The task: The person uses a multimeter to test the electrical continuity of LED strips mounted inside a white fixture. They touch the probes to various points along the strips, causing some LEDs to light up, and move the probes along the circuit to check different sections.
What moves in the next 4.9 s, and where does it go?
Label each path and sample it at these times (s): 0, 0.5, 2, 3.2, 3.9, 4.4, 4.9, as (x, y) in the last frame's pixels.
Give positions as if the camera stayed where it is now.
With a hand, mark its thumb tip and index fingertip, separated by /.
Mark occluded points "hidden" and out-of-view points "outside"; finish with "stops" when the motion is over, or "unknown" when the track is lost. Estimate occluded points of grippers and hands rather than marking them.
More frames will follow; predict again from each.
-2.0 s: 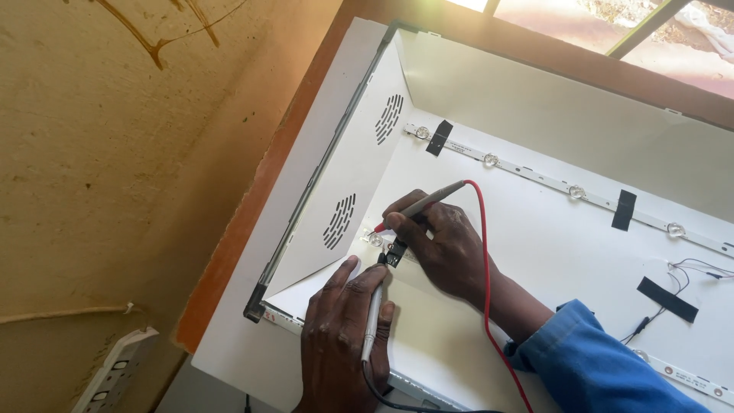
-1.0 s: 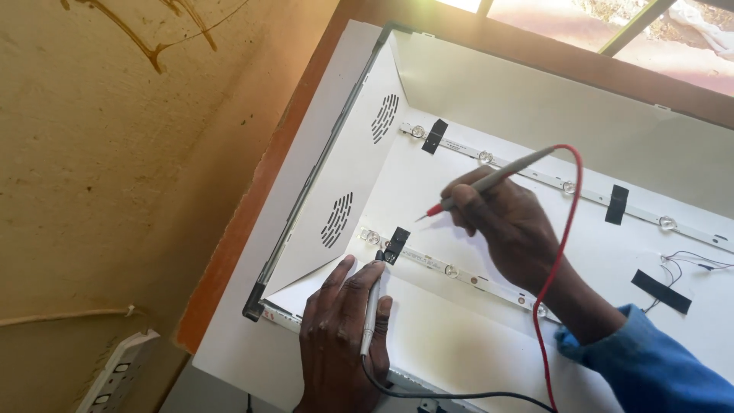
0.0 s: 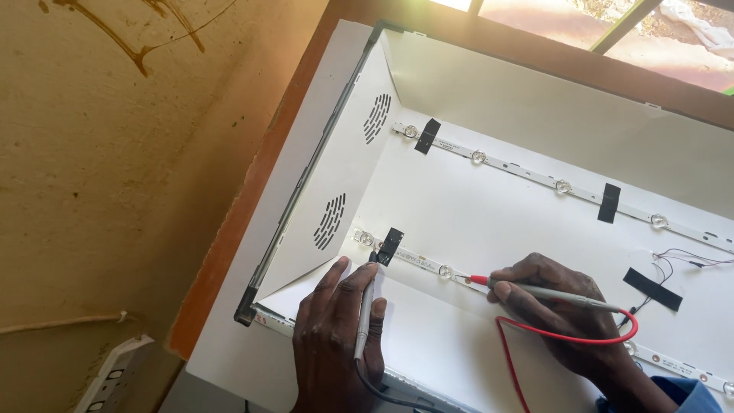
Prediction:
red-tipped test probe with red lead: (542, 293) (539, 299) (542, 303) (586, 305) (646, 350) (636, 344) (634, 343)
black-tipped test probe with black lead: (366, 306) (365, 307) (367, 308) (375, 324) (448, 350) stops
left hand: (375, 301)/(376, 269) (374, 302)/(375, 271) (377, 305)/(378, 272) (385, 319)/(385, 281) (457, 344)/(468, 311) stops
right hand: (503, 287)/(496, 289) (500, 292)/(497, 289) (501, 294)/(495, 294) (543, 293)/(534, 294) (596, 336)/(584, 326) (589, 330)/(574, 320) (588, 328)/(573, 323)

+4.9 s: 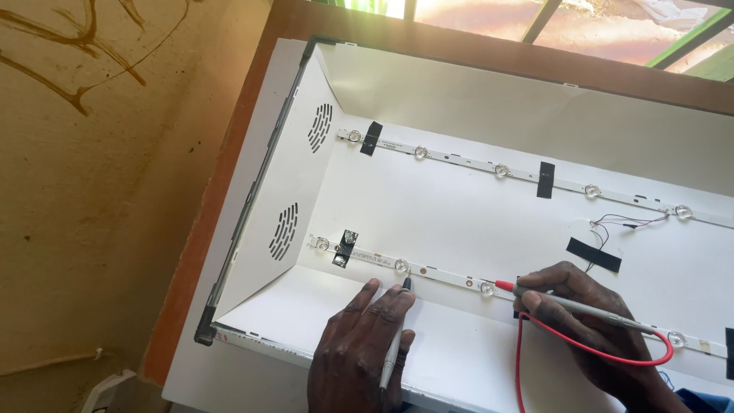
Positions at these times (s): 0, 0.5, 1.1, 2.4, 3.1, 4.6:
red-tipped test probe with red lead: (572, 306) (582, 307) (596, 307) stops
right hand: (530, 299)/(520, 296) (538, 299)/(532, 301) (548, 299)/(546, 306) (549, 302)/(543, 304) stops

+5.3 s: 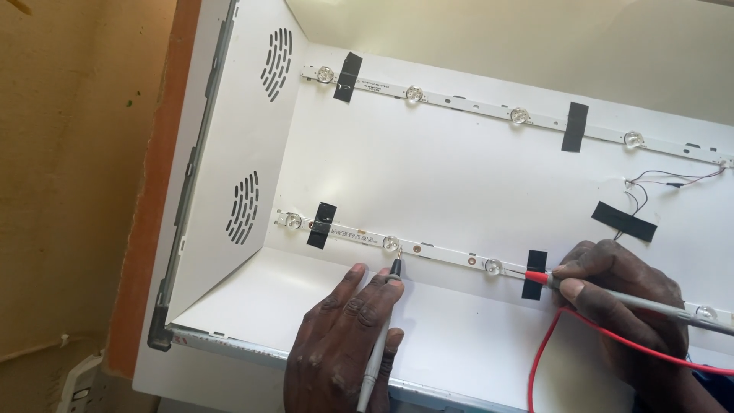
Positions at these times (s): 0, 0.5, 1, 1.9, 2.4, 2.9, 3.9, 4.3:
black-tipped test probe with black lead: (380, 338) (379, 338) (380, 340) (380, 340) (384, 343) (396, 336) (390, 350) (389, 349)
left hand: (387, 323)/(396, 285) (388, 323)/(397, 284) (389, 326)/(398, 287) (389, 327)/(400, 289) (393, 326)/(401, 288) (405, 320)/(409, 284) (399, 333)/(404, 295) (398, 332)/(404, 295)

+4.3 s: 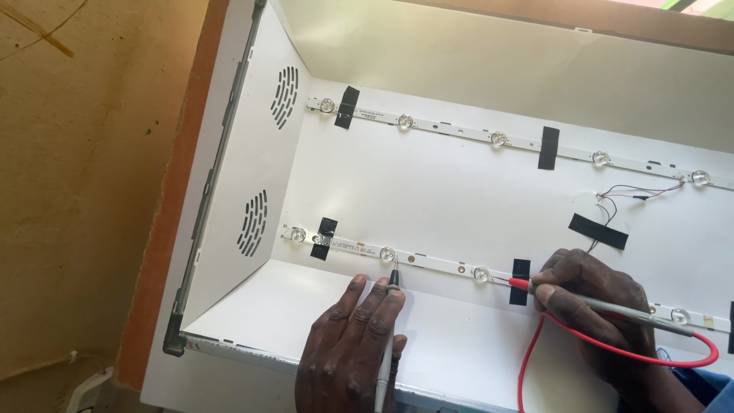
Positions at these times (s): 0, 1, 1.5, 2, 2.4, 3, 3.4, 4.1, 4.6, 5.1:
red-tipped test probe with red lead: (599, 305) (599, 304) (598, 301) (597, 303) (590, 323) (593, 312) (613, 302) (710, 376) (704, 393) outside
black-tipped test probe with black lead: (387, 343) (386, 342) (457, 360) (458, 354) (460, 358) (459, 354) (459, 354) (533, 374) (524, 367) (538, 378)
left hand: (395, 328)/(399, 294) (397, 329)/(399, 295) (471, 342)/(474, 314) (472, 339)/(477, 308) (475, 342)/(478, 311) (473, 341)/(477, 309) (474, 348)/(479, 308) (546, 369)/(563, 334) (535, 362)/(555, 327) (543, 377)/(577, 355)
right hand: (547, 292)/(542, 293) (546, 292)/(542, 292) (544, 288)/(540, 290) (545, 289)/(539, 293) (540, 300)/(538, 302) (545, 297)/(540, 295) (561, 289)/(555, 287) (664, 348)/(651, 333) (669, 364)/(650, 339) (700, 394)/(687, 361)

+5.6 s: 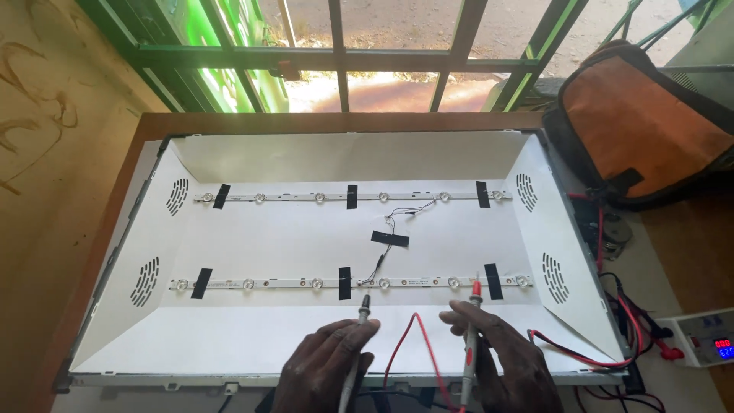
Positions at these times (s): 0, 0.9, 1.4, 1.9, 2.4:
red-tipped test probe with red lead: (471, 338) (494, 324) (698, 290) outside outside
black-tipped test probe with black lead: (356, 352) (472, 311) (688, 284) outside (727, 273)
left hand: (368, 350)/(375, 326) (464, 332)/(480, 295) unknown
right hand: (476, 336)/(454, 305) (467, 357)/(478, 340) unknown

